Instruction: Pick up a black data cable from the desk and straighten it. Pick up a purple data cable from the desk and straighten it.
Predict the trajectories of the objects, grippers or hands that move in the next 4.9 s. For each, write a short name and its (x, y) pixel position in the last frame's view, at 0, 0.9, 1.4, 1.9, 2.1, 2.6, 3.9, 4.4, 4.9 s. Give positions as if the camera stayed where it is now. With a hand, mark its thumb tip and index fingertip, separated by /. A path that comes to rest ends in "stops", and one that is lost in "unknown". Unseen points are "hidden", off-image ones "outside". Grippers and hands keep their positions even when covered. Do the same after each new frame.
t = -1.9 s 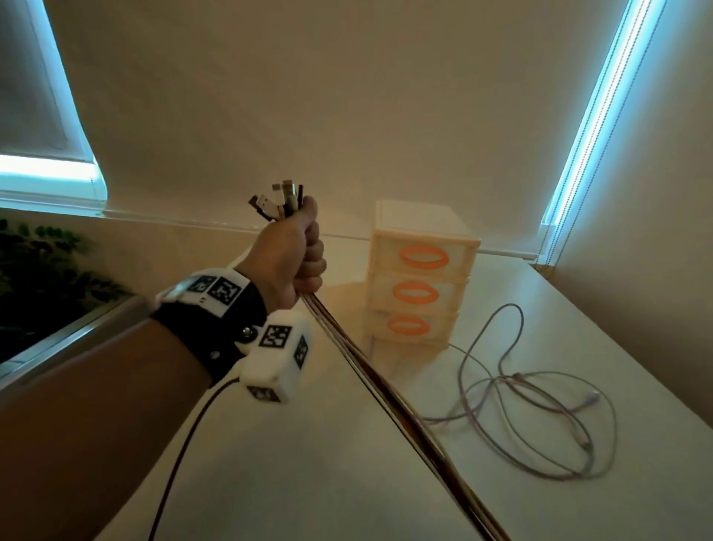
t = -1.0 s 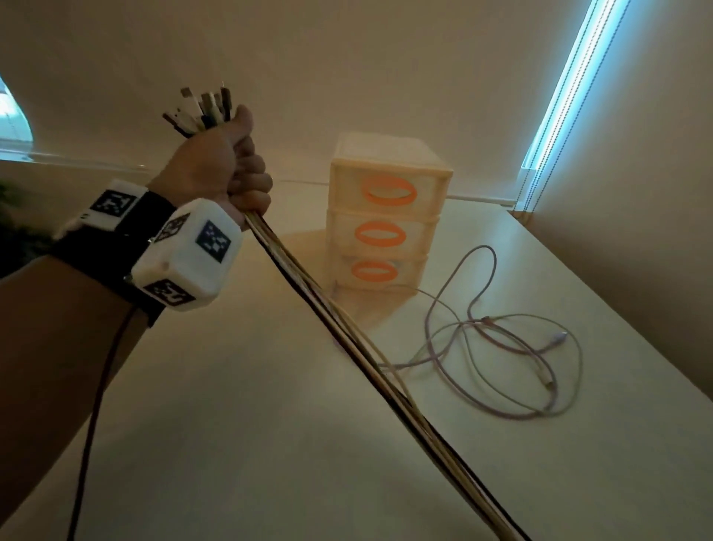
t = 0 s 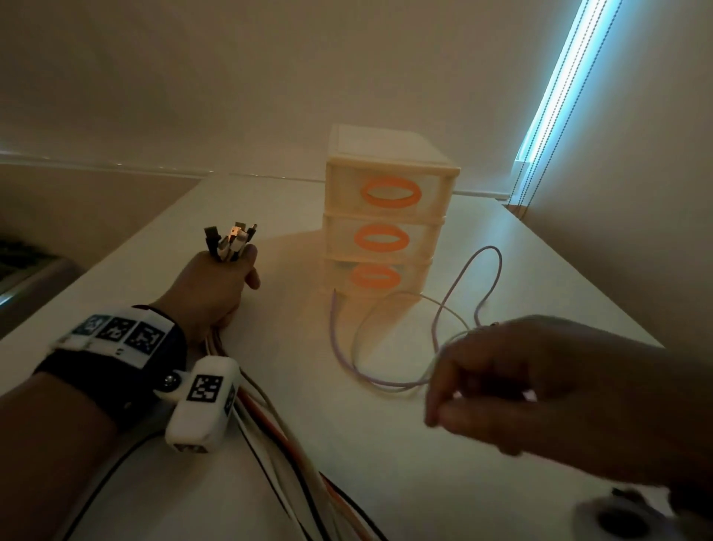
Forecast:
bundle of assorted data cables: hidden (244, 402) (269, 380) (254, 346) (254, 337) (244, 309) (255, 328) (266, 328) (281, 324)
purple data cable: (438, 318) (444, 304) (450, 292) (466, 279) (455, 268) (447, 265) (319, 315) (327, 311) (302, 281)

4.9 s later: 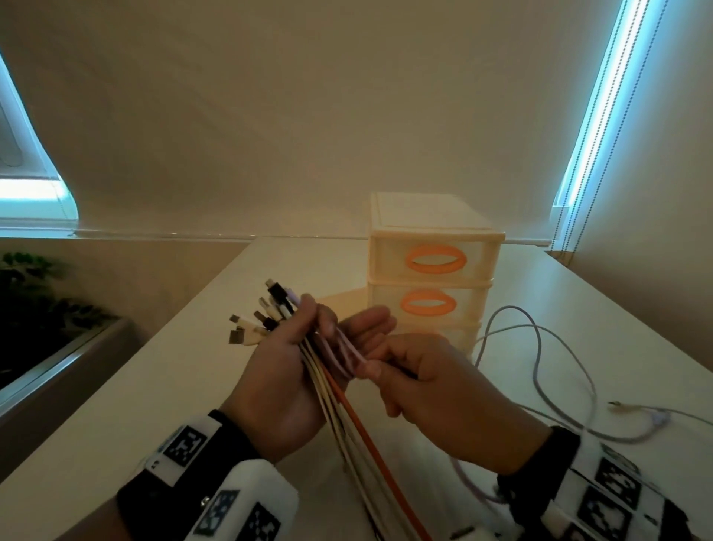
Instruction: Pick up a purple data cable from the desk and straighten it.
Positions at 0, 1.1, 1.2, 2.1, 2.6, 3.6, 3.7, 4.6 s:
bundle of assorted data cables: (334, 404) (305, 420) (305, 420) (322, 422) (310, 428) (328, 431) (318, 423) (341, 422)
purple data cable: (350, 351) (345, 376) (339, 380) (351, 378) (341, 366) (353, 368) (340, 359) (373, 384)
left hand: (311, 290)/(331, 334) (289, 268)/(282, 316) (289, 265)/(282, 314) (306, 288)/(301, 332) (304, 281)/(292, 330) (308, 296)/(303, 340) (296, 289)/(292, 331) (350, 315)/(347, 370)
right hand: (369, 361)/(366, 385) (418, 397)/(419, 418) (420, 406)/(427, 428) (400, 373)/(410, 394) (413, 401)/(418, 431) (385, 377)/(396, 400) (384, 395)/(386, 411) (399, 339)/(390, 335)

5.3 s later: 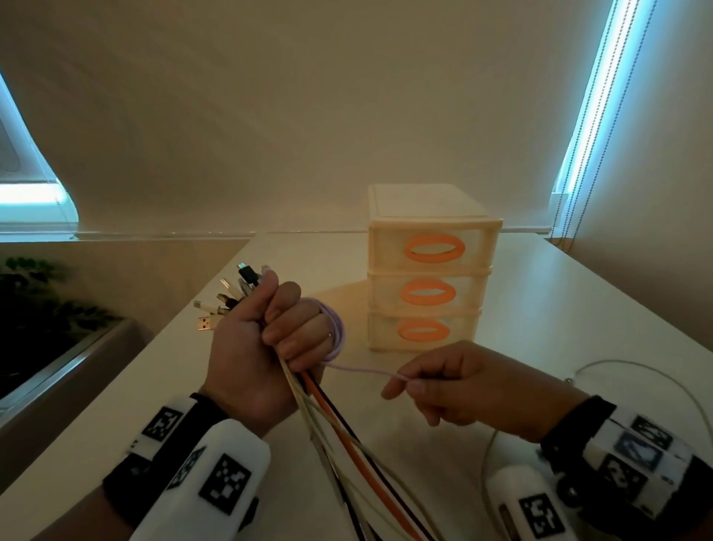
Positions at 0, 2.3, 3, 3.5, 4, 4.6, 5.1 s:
purple data cable: (336, 340) hidden hidden hidden hidden (412, 335) (392, 434)

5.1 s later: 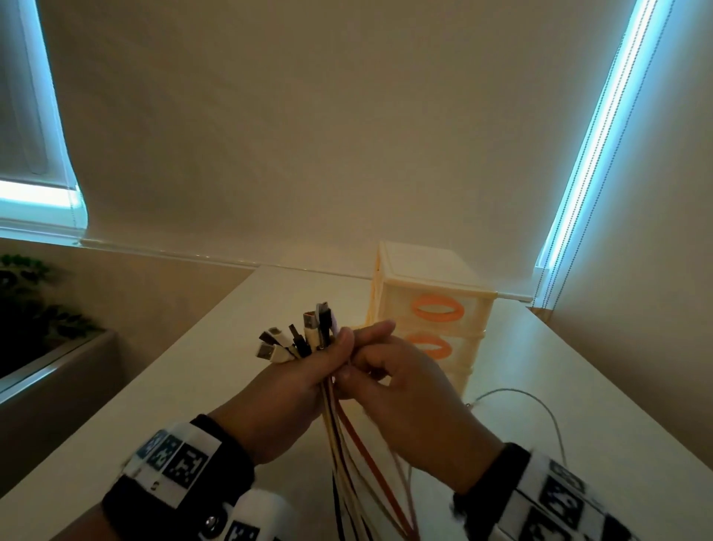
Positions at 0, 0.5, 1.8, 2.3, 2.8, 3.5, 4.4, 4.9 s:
bundle of assorted data cables: (339, 433) hidden hidden hidden (332, 470) (340, 431) hidden hidden

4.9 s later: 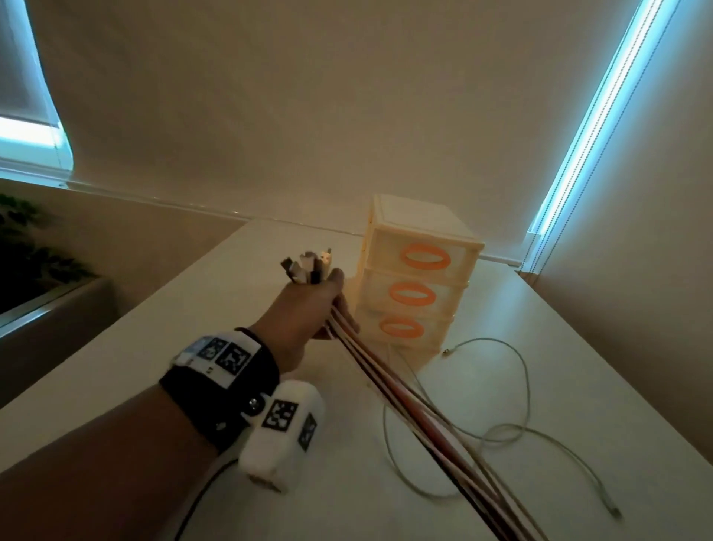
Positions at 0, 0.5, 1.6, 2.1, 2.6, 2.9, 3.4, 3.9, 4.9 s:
bundle of assorted data cables: hidden hidden hidden (328, 355) (314, 323) (295, 328) (276, 326) hidden hidden

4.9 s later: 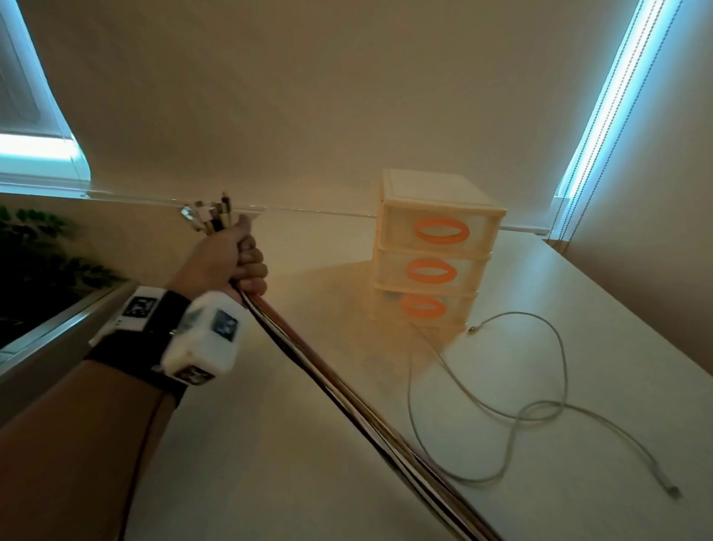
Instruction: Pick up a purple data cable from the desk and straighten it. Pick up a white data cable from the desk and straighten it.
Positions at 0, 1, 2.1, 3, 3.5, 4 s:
bundle of assorted data cables: hidden hidden (281, 430) (325, 361) (326, 348) (321, 345)
white data cable: (518, 418) (518, 418) (471, 397) (423, 406) (367, 326) (454, 397)

